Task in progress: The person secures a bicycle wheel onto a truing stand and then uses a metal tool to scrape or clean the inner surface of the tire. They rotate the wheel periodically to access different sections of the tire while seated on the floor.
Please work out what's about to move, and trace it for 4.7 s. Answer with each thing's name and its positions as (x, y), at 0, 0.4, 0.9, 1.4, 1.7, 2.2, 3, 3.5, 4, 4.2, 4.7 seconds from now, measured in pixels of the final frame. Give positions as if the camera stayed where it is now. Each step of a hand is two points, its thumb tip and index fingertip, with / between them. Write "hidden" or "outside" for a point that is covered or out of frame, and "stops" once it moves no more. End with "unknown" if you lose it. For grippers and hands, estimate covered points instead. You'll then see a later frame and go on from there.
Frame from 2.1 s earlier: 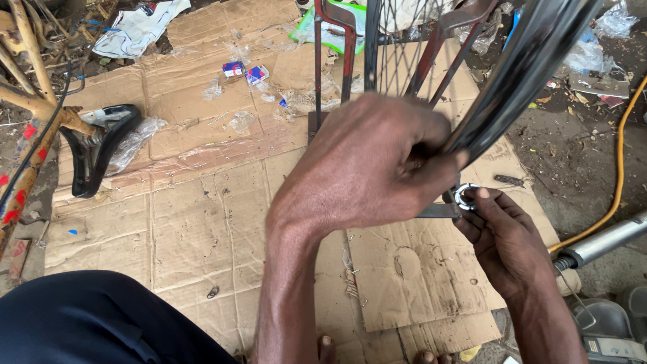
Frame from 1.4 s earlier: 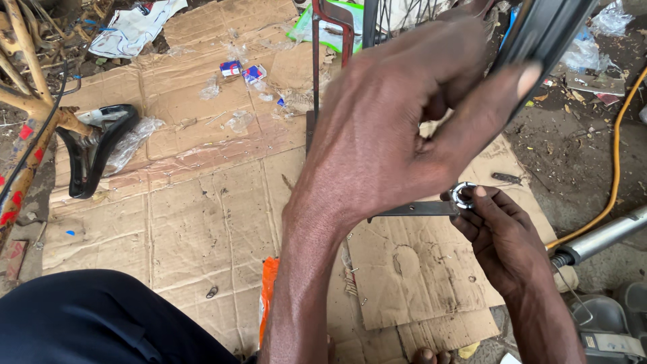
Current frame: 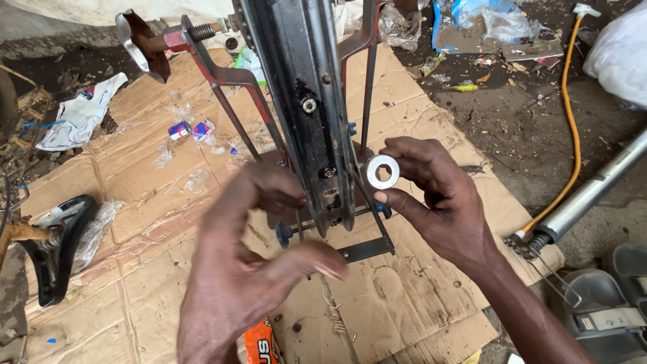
black spoked bicycle wheel: (306, 101) (305, 99) (319, 114) (314, 96) (313, 109) (325, 89) (308, 84) (309, 106) (303, 40) (309, 19) (322, 55)
round silver spoke wrench: (382, 172) (385, 174) (379, 156) (360, 70) hidden hidden hidden hidden hidden (365, 14) hidden
left hand: (354, 263)/(308, 200) (347, 252)/(339, 206) (344, 244)/(334, 223) (336, 200)/(318, 178) (318, 180)/(277, 128) (319, 143)/(272, 65) (312, 157)/(261, 73) (282, 137)/(235, 67) (314, 157)/(278, 84) (320, 182)/(279, 117) (318, 180)/(280, 118)
right hand: (383, 199)/(392, 147) (377, 198)/(387, 153) (374, 183)/(382, 136) (330, 96)/(336, 34) (316, 74)/(296, 68) (321, 33)/(337, 37) (325, 46)/(291, 22) (322, 17)/outside (332, 100)/(329, 40) (351, 58)/outside outside

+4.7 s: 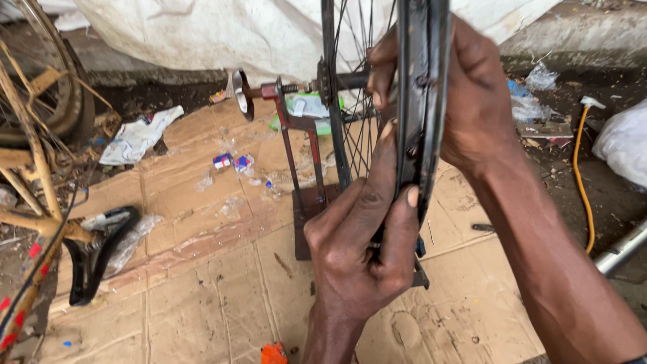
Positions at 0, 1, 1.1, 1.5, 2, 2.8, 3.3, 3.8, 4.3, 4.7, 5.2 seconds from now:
black spoked bicycle wheel: (414, 106) (402, 123) (407, 124) (404, 129) (411, 162) (390, 176) (392, 166) (396, 165) (396, 166) (401, 167) (404, 173)
round silver spoke wrench: hidden hidden (381, 63) (393, 68) hidden hidden hidden hidden hidden hidden (443, 244)
left hand: (393, 192)/(377, 143) (390, 176)/(371, 130) (394, 177)/(375, 129) (404, 191)/(385, 130) (341, 196)/(355, 206) (424, 192)/(377, 185) (421, 186)/(381, 202) (423, 183)/(381, 199) (413, 193)/(378, 210) (411, 200)/(385, 211) (401, 232)/(379, 240)
right hand: (408, 43)/(381, 52) (376, 77)/(396, 48) (383, 79)/(401, 56) (421, 69)/(430, 73) (469, 125)/(474, 129) (452, 240)/(453, 229) (448, 244)/(449, 234) (445, 245)/(445, 236) (440, 250)/(436, 236) (439, 253)/(437, 240) (437, 252)/(439, 248)

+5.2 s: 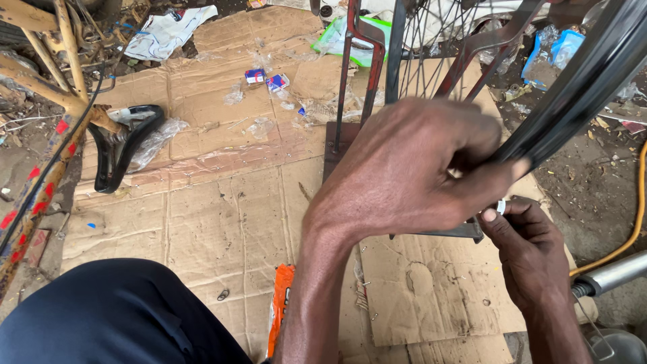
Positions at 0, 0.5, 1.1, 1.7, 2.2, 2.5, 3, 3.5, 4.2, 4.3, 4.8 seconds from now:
black spoked bicycle wheel: (546, 96) (542, 96) (542, 96) (570, 69) (608, 25) outside outside outside outside outside outside
round silver spoke wrench: (498, 207) (489, 212) (494, 209) (495, 211) (507, 202) (544, 132) (517, 83) hidden hidden hidden hidden
left hand: (515, 173)/(474, 179) (515, 211)/(436, 186) (493, 177)/(462, 183) (601, 127)/(497, 136) (601, 73)/(533, 108) (596, 48)/(525, 89) outside/(543, 19) (605, 41)/outside (595, 34)/outside (621, 21)/outside (630, 19)/outside
right hand: (490, 215)/(491, 211) (489, 215)/(492, 208) (491, 218)/(492, 216) (491, 217)/(491, 215) (507, 212)/(509, 208) (528, 156)/(564, 118) (498, 111)/(523, 49) outside outside outside (577, 3)/outside

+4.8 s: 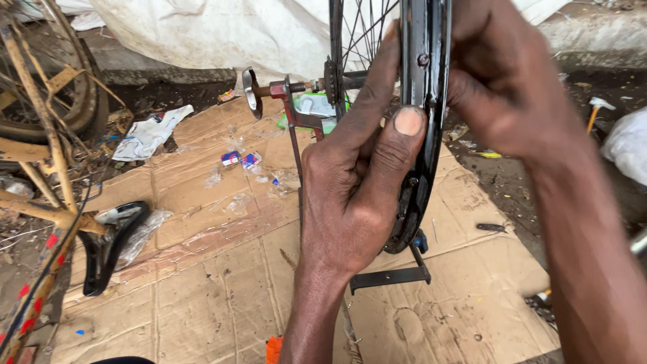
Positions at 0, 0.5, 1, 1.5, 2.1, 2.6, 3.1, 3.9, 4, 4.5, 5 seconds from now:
black spoked bicycle wheel: (420, 91) (418, 88) (403, 101) (394, 110) (417, 69) (416, 95) (409, 95) (415, 93) (413, 87) (410, 96) (418, 103)
left hand: (409, 128)/(381, 58) (394, 138)/(383, 82) (411, 90)/(403, 60) (409, 102)/(402, 88) (406, 101)/(381, 41) (393, 82)/(339, 13) (395, 144)/(376, 89) (401, 155)/(380, 93) (398, 152)/(377, 87) (393, 145)/(364, 84) (399, 164)/(381, 104)
right hand: (405, 105)/(442, 92) (407, 87)/(443, 98) (411, 75)/(439, 89) (441, 78)/(464, 93) (404, 75)/(422, 75) (412, 105)/(420, 71) (408, 29)/(392, 36) (436, 73)/(401, 32) (425, 66)/(384, 31) (417, 49)/(420, 4) (402, 55)/(396, 49)

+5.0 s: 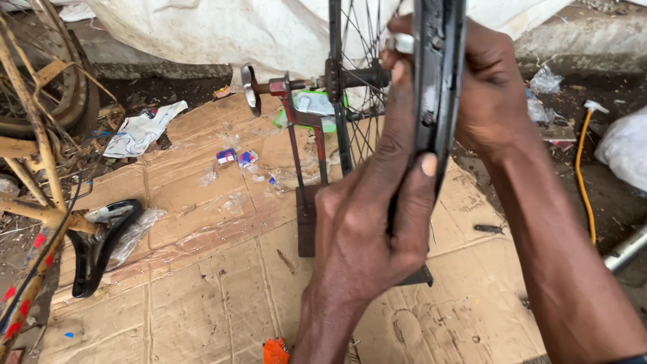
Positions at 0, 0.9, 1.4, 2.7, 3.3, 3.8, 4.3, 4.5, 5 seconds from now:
black spoked bicycle wheel: (430, 101) (432, 97) (435, 96) (430, 102) (426, 101) (419, 121) (420, 150) (411, 159) (416, 156)
round silver spoke wrench: (400, 42) hidden hidden hidden (404, 53) (392, 58) (459, 176) (467, 210) (448, 242)
left hand: (408, 165)/(391, 102) (412, 163)/(410, 127) (407, 154)/(358, 81) (412, 160)/(389, 104) (408, 171)/(392, 109) (410, 174)/(394, 106) (329, 184)/(339, 193) (321, 174)/(335, 176) (426, 186)/(376, 197)
right hand: (411, 51)/(407, 44) (418, 27)/(439, 43) (436, 69)/(438, 41) (411, 38)/(446, 59) (440, 68)/(429, 66) (411, 59)/(404, 66) (468, 183)/(472, 182) (481, 207)/(473, 208) (458, 239)/(448, 240)

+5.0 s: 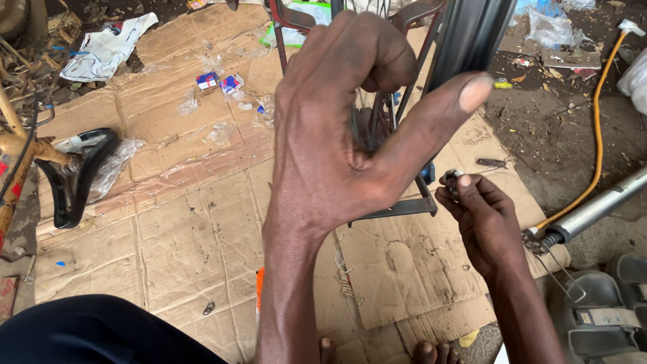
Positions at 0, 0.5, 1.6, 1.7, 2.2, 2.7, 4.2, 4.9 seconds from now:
black spoked bicycle wheel: (450, 56) (442, 51) (429, 63) (432, 60) (435, 75) (435, 63) outside outside
round silver spoke wrench: (453, 182) (438, 197) (434, 198) (435, 199) (434, 203) (435, 203) (470, 37) hidden
left hand: (460, 99)/(389, 118) (472, 95)/(413, 114) (464, 97)/(398, 134) (462, 89)/(400, 131) (429, 148)/(389, 161) (461, 109)/(382, 140) (427, 0)/outside (433, 53)/outside
right hand: (465, 179)/(453, 180) (450, 191)/(440, 194) (445, 194)/(432, 196) (445, 194)/(432, 197) (442, 197)/(431, 200) (443, 197)/(433, 201) (451, 71)/(475, 7) outside

